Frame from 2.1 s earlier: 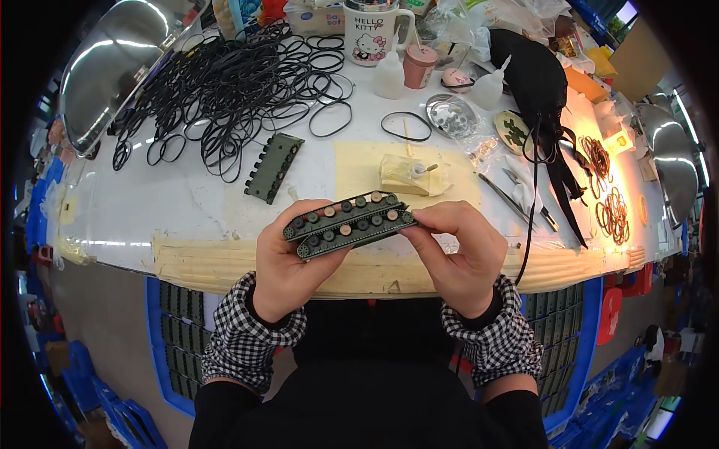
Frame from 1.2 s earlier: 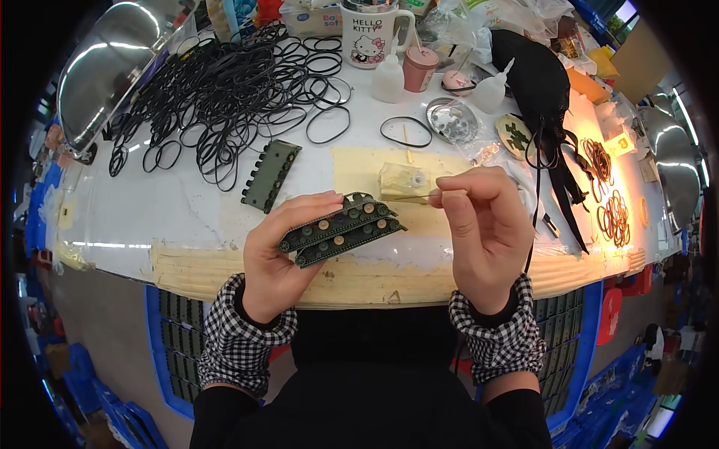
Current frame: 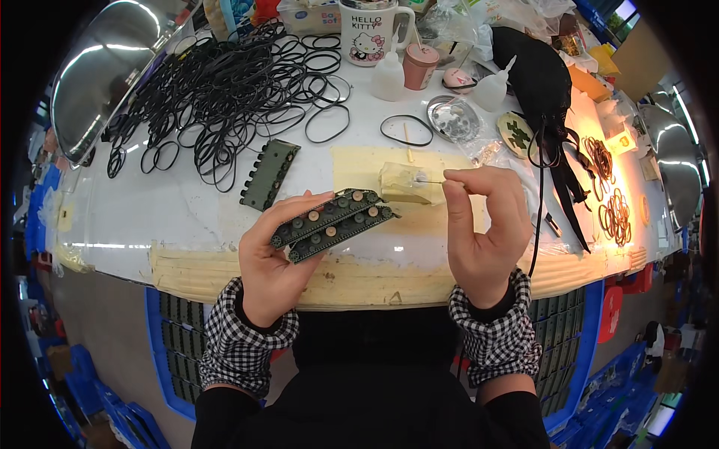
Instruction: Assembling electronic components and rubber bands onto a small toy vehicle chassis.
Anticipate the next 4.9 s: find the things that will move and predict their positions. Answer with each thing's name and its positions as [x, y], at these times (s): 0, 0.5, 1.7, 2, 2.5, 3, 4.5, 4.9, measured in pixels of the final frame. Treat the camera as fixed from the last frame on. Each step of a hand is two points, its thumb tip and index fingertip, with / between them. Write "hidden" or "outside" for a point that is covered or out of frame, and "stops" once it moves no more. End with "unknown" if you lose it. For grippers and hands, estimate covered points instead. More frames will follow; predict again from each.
green toy tank chassis with tracks: [331, 223] [332, 223] [339, 227] [346, 233] [343, 233] [342, 229] [341, 235] [345, 228]
thin metal glue applicator needle: [436, 182] [411, 206] [436, 178] [383, 210] [410, 191] [399, 219] [344, 223] [439, 176]
left hand: [330, 239]/[325, 200] [329, 241]/[324, 200] [333, 242]/[331, 202] [340, 251]/[342, 207] [338, 250]/[339, 207] stops
right hand: [447, 183]/[455, 182] [439, 202]/[433, 194] [446, 181]/[455, 175] [398, 206]/[403, 198] [431, 189]/[435, 184] [414, 213]/[418, 205] [361, 220]/[363, 212] [455, 175]/[461, 173]

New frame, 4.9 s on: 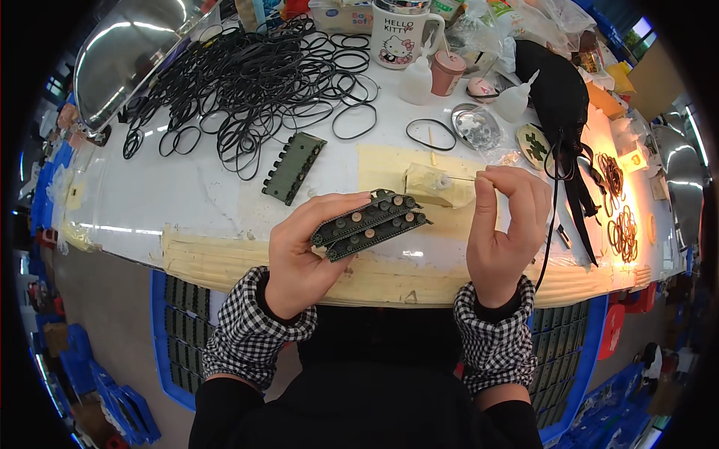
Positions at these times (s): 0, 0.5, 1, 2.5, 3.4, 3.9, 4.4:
green toy tank chassis with tracks: [367, 223] [363, 224] [363, 223] [369, 227] [362, 226] [378, 238] [375, 250]
thin metal glue applicator needle: [462, 180] [391, 218] [390, 227] [462, 176] [368, 238] [456, 178] [355, 241]
left hand: [357, 241]/[366, 198] [359, 238]/[365, 196] [355, 239]/[365, 197] [357, 243]/[367, 201] [359, 242]/[367, 201] [367, 255]/[382, 218] [372, 263]/[384, 228]
right hand: [477, 180]/[483, 178] [408, 224]/[417, 219] [407, 221]/[414, 217] [476, 178]/[484, 178] [383, 231]/[391, 226] [476, 181]/[481, 180] [374, 234]/[377, 224]

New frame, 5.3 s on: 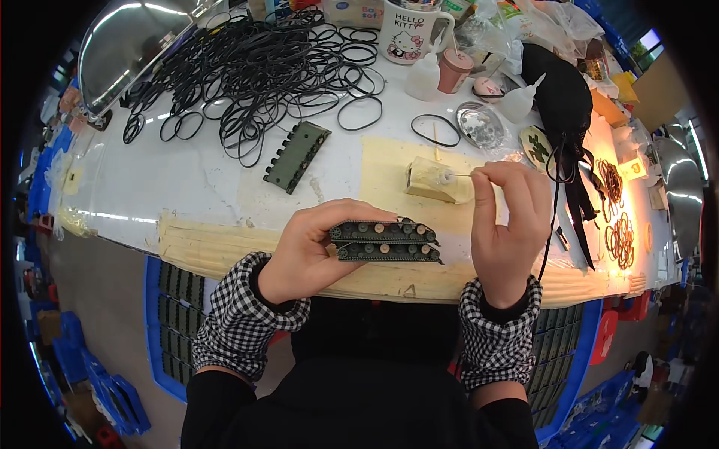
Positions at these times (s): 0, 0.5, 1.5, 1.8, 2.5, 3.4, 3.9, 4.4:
green toy tank chassis with tracks: [383, 240] [372, 241] [374, 228] [377, 252] [375, 236] [356, 211] stops
thin metal glue applicator needle: [462, 175] [360, 243] [459, 179] [459, 179] [459, 179] [458, 178] [444, 194] [460, 178]
left hand: [371, 255]/[391, 222] [370, 254]/[386, 218] [363, 246]/[378, 208] [365, 261]/[378, 208] [350, 251]/[375, 208] [345, 230]/[349, 191] [348, 235]/[352, 197] [343, 230]/[348, 194]
right hand: [478, 177]/[485, 175] [377, 246]/[385, 236] [452, 199]/[471, 152] [411, 261]/[405, 206] [420, 256]/[408, 201] [473, 180]/[482, 177] [468, 186]/[471, 185] [477, 179]/[483, 179]

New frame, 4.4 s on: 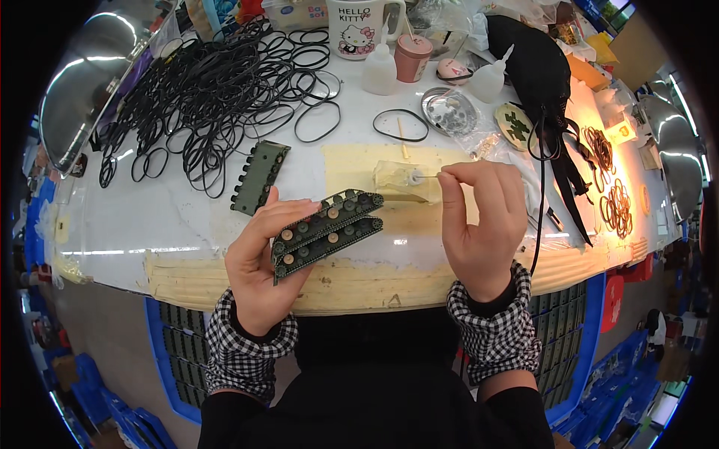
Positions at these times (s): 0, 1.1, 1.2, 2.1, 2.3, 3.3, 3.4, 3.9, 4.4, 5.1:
thin metal glue applicator needle: [430, 176] [413, 194] [403, 198] [432, 183] [398, 214] [383, 210] [377, 210] [431, 173] [392, 228] [431, 182]
left hand: [315, 250]/[312, 215] [319, 253]/[316, 218] [322, 254]/[319, 219] [317, 250]/[318, 213] [316, 251]/[317, 214] [326, 254]/[329, 221] stops
right hand: [448, 175]/[454, 175] [445, 184]/[445, 182] [433, 186]/[430, 186] [451, 181]/[459, 181] [420, 201]/[418, 197] [404, 199]/[408, 195] [402, 200]/[406, 195] [441, 171]/[452, 171] [406, 218]/[410, 210] [451, 179]/[459, 176]

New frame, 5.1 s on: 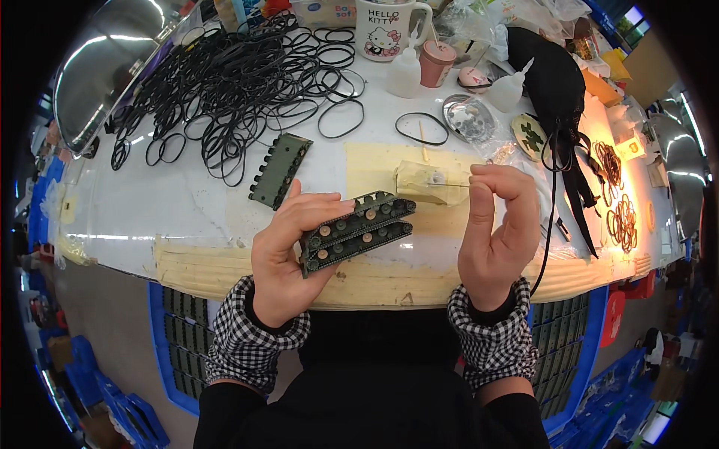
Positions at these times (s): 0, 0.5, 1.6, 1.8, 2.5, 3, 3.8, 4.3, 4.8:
thin metal glue applicator needle: [452, 185] [444, 181] [442, 187] [444, 181] [368, 237] [454, 180] [403, 232] [406, 209] [440, 189]
right hand: [471, 183]/[479, 181] [460, 177]/[467, 177] [461, 183]/[467, 184] [462, 178]/[469, 178] [384, 229]/[395, 225] [470, 180]/[478, 180] [420, 224]/[425, 216] [428, 204]/[433, 199] [463, 188]/[469, 187]

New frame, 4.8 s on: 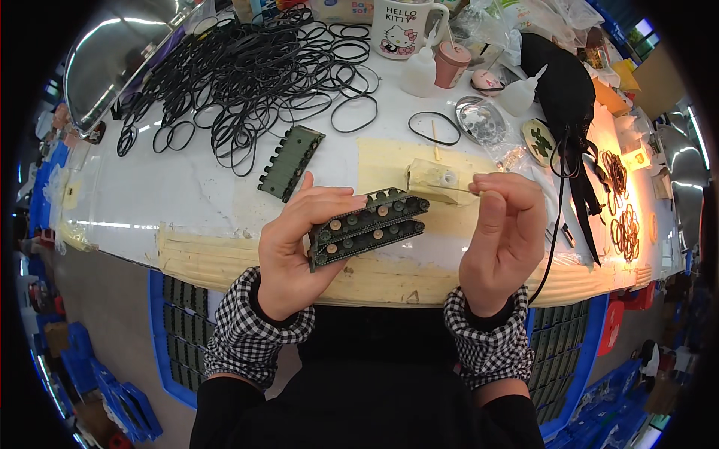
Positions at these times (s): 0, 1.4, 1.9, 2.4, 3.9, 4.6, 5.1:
green toy tank chassis with tracks: [365, 227] [364, 232] [364, 233] [361, 233] [380, 264] [563, 335] [503, 430]
thin metal glue applicator needle: [453, 189] [378, 232] [374, 233] [376, 233] [456, 175] stops
left hand: [353, 245]/[360, 208] [358, 249]/[367, 213] [358, 249]/[367, 213] [357, 252]/[367, 214] [362, 277]/[379, 243] [496, 379]/[504, 280] [474, 365]/[484, 274]
right hand: [475, 189]/[481, 188] [388, 230]/[396, 223] [380, 228]/[392, 222] [386, 227]/[397, 223] [402, 289]/[410, 239] [556, 338]/[576, 320] [490, 437]/[507, 428]

